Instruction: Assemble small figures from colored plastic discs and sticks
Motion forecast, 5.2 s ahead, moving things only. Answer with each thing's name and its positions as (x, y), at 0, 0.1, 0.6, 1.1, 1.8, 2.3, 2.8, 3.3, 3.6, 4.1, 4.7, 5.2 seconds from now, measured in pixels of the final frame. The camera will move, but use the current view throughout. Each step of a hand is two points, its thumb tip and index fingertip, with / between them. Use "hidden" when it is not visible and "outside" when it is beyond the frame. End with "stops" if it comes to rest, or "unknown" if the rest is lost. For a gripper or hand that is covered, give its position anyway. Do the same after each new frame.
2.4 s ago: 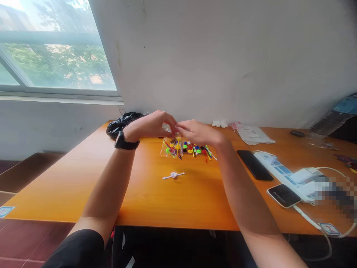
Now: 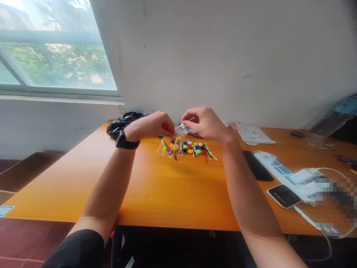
clear plastic bag of colored figures: (170, 146) (171, 148) (173, 149) (173, 151) (175, 151) (175, 151) (171, 147) (176, 132) (180, 130) stops
white disc-and-stick figure: (183, 126) (182, 129) (181, 132) (181, 133) (182, 138) hidden hidden hidden hidden hidden hidden hidden
left hand: (173, 136)/(172, 137) (174, 136)/(173, 139) (176, 138)/(177, 140) (175, 138)/(176, 141) (179, 139)/(178, 141) (179, 138)/(177, 140) (174, 132)/(174, 134) (177, 118)/(175, 106) (184, 122)/(185, 116) (179, 119)/(178, 119) (175, 121)/(175, 121) (180, 120)/(179, 114)
right hand: (182, 122)/(184, 125) (182, 124)/(182, 127) (186, 131)/(180, 134) (184, 131)/(181, 134) (182, 129)/(179, 133) (180, 130)/(182, 135) (181, 139)/(182, 137) (182, 120)/(183, 122) (184, 111)/(186, 107) (186, 120)/(186, 119) (192, 120)/(190, 120) (187, 119)/(187, 115)

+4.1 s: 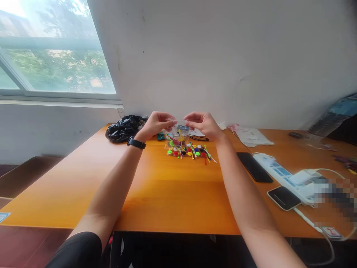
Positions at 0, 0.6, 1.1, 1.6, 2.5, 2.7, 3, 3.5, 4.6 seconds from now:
clear plastic bag of colored figures: (177, 136) (178, 135) (178, 135) (176, 140) (178, 136) (177, 139) (178, 138) (177, 130) (174, 144)
left hand: (177, 122)/(176, 122) (173, 123)/(174, 124) (178, 122)/(177, 117) (179, 125)/(177, 126) (177, 125)/(175, 123) (179, 127)/(178, 123) (177, 123)/(175, 124) (169, 116)/(170, 115) (171, 135)/(170, 134)
right hand: (184, 123)/(185, 121) (190, 123)/(188, 123) (185, 122)/(185, 117) (181, 126)/(183, 127) (186, 122)/(186, 121) (178, 127)/(180, 129) (181, 123)/(185, 126) (188, 116)/(184, 116) (175, 134)/(178, 136)

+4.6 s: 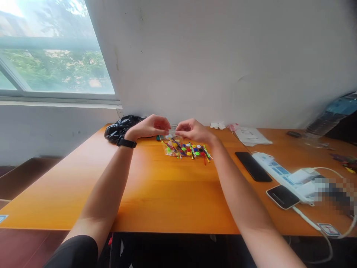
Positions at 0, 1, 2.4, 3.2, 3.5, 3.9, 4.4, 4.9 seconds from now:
clear plastic bag of colored figures: (172, 144) (130, 154) (125, 156) stops
blue plastic disc: hidden hidden hidden (173, 142) (172, 148) (177, 177) stops
left hand: (170, 135)/(169, 134) (135, 152)/(136, 148) (174, 149)/(174, 149) (174, 143)/(173, 142) (175, 156)/(177, 154) (179, 180)/(183, 176) (177, 157)/(177, 155) (182, 159)/(176, 152)
right hand: (174, 134)/(177, 136) (180, 143)/(179, 144) (177, 149)/(179, 146) (182, 144)/(180, 143) (183, 145)/(181, 145) (182, 142)/(179, 144) (179, 146)/(180, 146) (180, 147)/(180, 146)

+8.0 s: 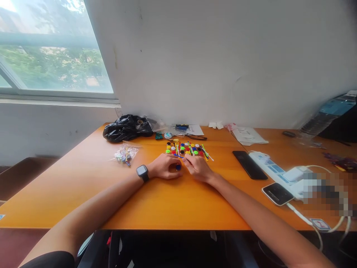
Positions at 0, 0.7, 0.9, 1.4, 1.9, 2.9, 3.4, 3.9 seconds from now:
blue plastic stick: (180, 157) (181, 161) (182, 163) (181, 164) (181, 165) (182, 166) (183, 167) hidden
right hand: (183, 160)/(189, 165) (183, 160)/(186, 165) (183, 161)/(185, 165) (183, 162)/(184, 166) (183, 163)/(184, 166) (182, 167)/(185, 169) stops

